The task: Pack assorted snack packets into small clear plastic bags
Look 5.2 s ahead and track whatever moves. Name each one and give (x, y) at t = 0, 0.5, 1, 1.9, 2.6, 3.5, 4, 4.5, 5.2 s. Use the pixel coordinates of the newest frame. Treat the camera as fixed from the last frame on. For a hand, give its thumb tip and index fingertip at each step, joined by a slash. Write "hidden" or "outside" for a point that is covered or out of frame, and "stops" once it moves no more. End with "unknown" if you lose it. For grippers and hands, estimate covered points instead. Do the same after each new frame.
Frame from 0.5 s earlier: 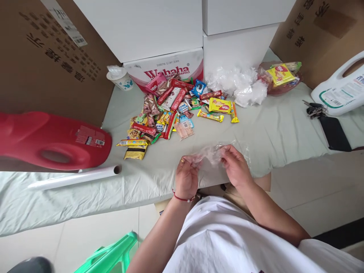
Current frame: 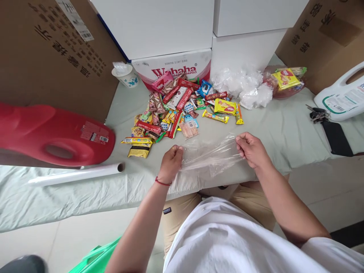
clear plastic wrap sheet: (209, 159) (209, 131) (216, 125) (211, 151) (222, 159) (222, 155) (218, 156) (213, 157) (213, 157)
yellow Nabati wafer packet: (225, 107) (225, 107) (225, 107) (225, 107) (225, 107) (225, 107) (225, 107) (220, 104) (228, 115)
left hand: (185, 147)/(180, 156) (195, 150)/(196, 142) (205, 123)/(202, 129) (183, 163)/(179, 173) (193, 172)/(190, 186) (197, 138)/(200, 138) (204, 141)/(200, 133) (201, 141)/(200, 134) (200, 141)/(200, 134)
right hand: (232, 137)/(237, 141) (226, 122)/(229, 124) (228, 124)/(231, 127) (235, 131)/(236, 134) (228, 176)/(225, 175) (196, 170)/(190, 160) (238, 148)/(232, 145) (225, 112)/(225, 98) (235, 125)/(233, 113)

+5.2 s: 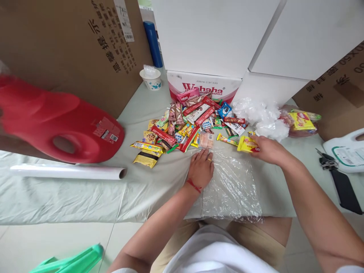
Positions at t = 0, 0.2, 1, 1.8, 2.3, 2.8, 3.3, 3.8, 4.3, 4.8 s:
yellow Nabati wafer packet: (247, 144) (247, 138) (254, 155) stops
dark red snack bar: (234, 121) (234, 121) (246, 126) (252, 138) stops
pair of yellow snack bars: hidden hidden hidden hidden (184, 125) (234, 163) (215, 173) (222, 173) stops
long yellow snack bar: (256, 147) (256, 147) (256, 147) (256, 147) (256, 147) (256, 147) (256, 147) (256, 149) (273, 161) (225, 171)
left hand: (213, 162)/(213, 154) (213, 162)/(213, 154) (212, 163)/(213, 155) (212, 163)/(213, 155) (213, 163)/(213, 154) (205, 161)/(211, 150) (205, 158)/(211, 151) (208, 164)/(212, 155) (208, 159)/(211, 155) (209, 155)/(211, 155)
right hand: (251, 154)/(249, 141) (241, 134)/(242, 129) (244, 132)/(244, 127) (187, 125)/(183, 126) (188, 130)/(183, 120) (235, 173)/(235, 167) (222, 181)/(219, 169) (250, 152)/(259, 147) (278, 168)/(277, 162) (239, 176)/(231, 167)

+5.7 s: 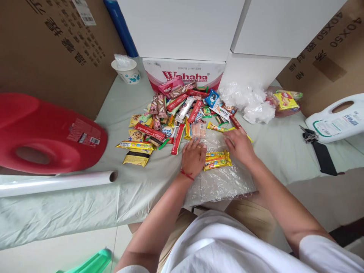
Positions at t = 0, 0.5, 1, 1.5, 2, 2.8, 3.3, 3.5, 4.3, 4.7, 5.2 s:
clear plastic wrap sheet: (220, 174) (220, 174) (220, 174) (220, 174) (214, 162) (223, 161) (225, 158) (226, 159) (218, 168) (219, 171) (221, 170)
pair of yellow snack bars: (217, 161) (217, 161) (217, 161) (217, 161) (217, 161) (217, 161) (217, 161) (217, 161) (211, 173) stops
long yellow snack bar: (217, 157) (217, 157) (217, 157) (217, 157) (217, 157) (217, 157) (217, 157) (217, 157) (213, 167) stops
long yellow snack bar: (219, 128) (227, 117) (202, 155) (221, 153) (221, 153) (221, 153) (221, 153) (221, 153) (217, 161) (218, 163) (221, 164)
left hand: (204, 147)/(205, 145) (191, 141)/(204, 143) (191, 141)/(199, 139) (203, 148)/(204, 147) (196, 142)/(204, 147) (213, 165)/(217, 157) (212, 160)/(214, 155) (212, 161)/(213, 156) (190, 163)/(190, 155) (182, 159)/(182, 163) (196, 170)/(196, 167)
right hand: (223, 140)/(219, 134) (228, 127)/(226, 120) (202, 164)/(200, 150) (223, 201)/(216, 183) (221, 161)/(217, 163) (213, 148)/(215, 150) (212, 142)/(212, 141) (215, 143)/(212, 145) (219, 175)/(206, 172) stops

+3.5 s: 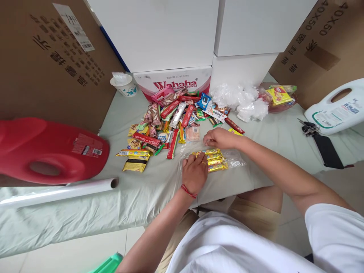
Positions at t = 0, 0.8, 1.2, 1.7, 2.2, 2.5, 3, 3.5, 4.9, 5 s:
clear plastic wrap sheet: (217, 159) (211, 169) (210, 171) (213, 170) (225, 165) (226, 166) (221, 168) (220, 168) (223, 169) (223, 169)
pair of yellow snack bars: (216, 165) (206, 174) (205, 175) (205, 175) (218, 171) stops
long yellow snack bar: (214, 158) (205, 167) (205, 168) (205, 168) (213, 164) stops
long yellow snack bar: (211, 152) (208, 162) (208, 164) (211, 164) (216, 161) (217, 161) (214, 162) (211, 161) (217, 160) (216, 160)
left hand: (207, 162)/(208, 157) (186, 165)/(186, 157) (175, 163)/(177, 166) (190, 172)/(191, 170) (215, 174)/(210, 169) (216, 174)/(211, 170) (216, 175)/(215, 167) (216, 174)/(214, 167) (212, 177)/(224, 166) (213, 178)/(224, 166)
right hand: (208, 145)/(206, 146) (215, 175)/(202, 173) (216, 176)/(201, 175) (215, 178)/(202, 176) (240, 143)/(235, 141) (238, 155)/(236, 157) (235, 161)/(234, 164) (243, 163)/(238, 166) (237, 165)/(236, 167) (238, 165)/(237, 167)

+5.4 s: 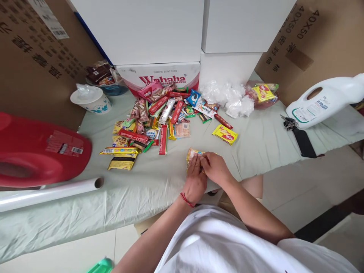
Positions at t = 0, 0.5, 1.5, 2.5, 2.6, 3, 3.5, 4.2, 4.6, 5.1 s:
clear plastic wrap sheet: (196, 159) (200, 162) (236, 140) (261, 67) (261, 67) hidden hidden hidden hidden hidden
pair of yellow snack bars: (195, 163) (200, 166) (238, 142) (262, 68) (262, 68) hidden hidden hidden hidden hidden
long yellow snack bar: (195, 157) (201, 159) (230, 143) hidden hidden hidden hidden hidden hidden hidden
long yellow snack bar: (195, 152) (200, 153) (227, 142) hidden hidden hidden hidden hidden hidden hidden
small clear plastic bag: hidden hidden hidden hidden hidden (239, 105) (242, 100) (199, 128) (197, 130) (205, 143)
left hand: (204, 173)/(208, 158) (205, 176)/(207, 162) (227, 147)/(231, 143) unknown
right hand: (202, 156)/(201, 162) (222, 144)/(212, 153) (232, 146)/(232, 143) (273, 82)/(272, 83) (261, 99)/(258, 100) (237, 113)/(238, 111) (244, 103)/(248, 103) (208, 130)/(213, 134) (216, 122)/(217, 129) (203, 135)/(206, 136)

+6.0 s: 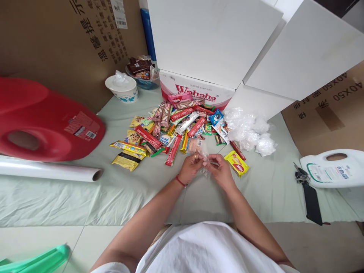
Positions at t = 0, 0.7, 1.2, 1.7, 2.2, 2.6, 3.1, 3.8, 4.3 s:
small clear plastic bag: (205, 161) (211, 167) (212, 163) (217, 166) (206, 162) (205, 161) (211, 166) stops
white paper bowl with blue pattern: (122, 88) (122, 88) (122, 88) (122, 88) (122, 88) (122, 88) (122, 88) (126, 88) (234, 170)
left hand: (208, 160)/(204, 163) (207, 159)/(204, 163) (208, 161)/(204, 164) (207, 162)/(203, 164) (199, 151)/(195, 154) (197, 149)/(194, 152) (188, 142)/(185, 154) (145, 99)/(141, 98) (234, 188)/(233, 198)
right hand: (205, 161)/(207, 159) (215, 163)/(217, 164) (221, 162)/(221, 162) (240, 161)/(240, 163) (220, 171)/(216, 170) (217, 173)/(215, 172) (222, 182)/(220, 181) (223, 186)/(220, 175) (259, 175)/(235, 162)

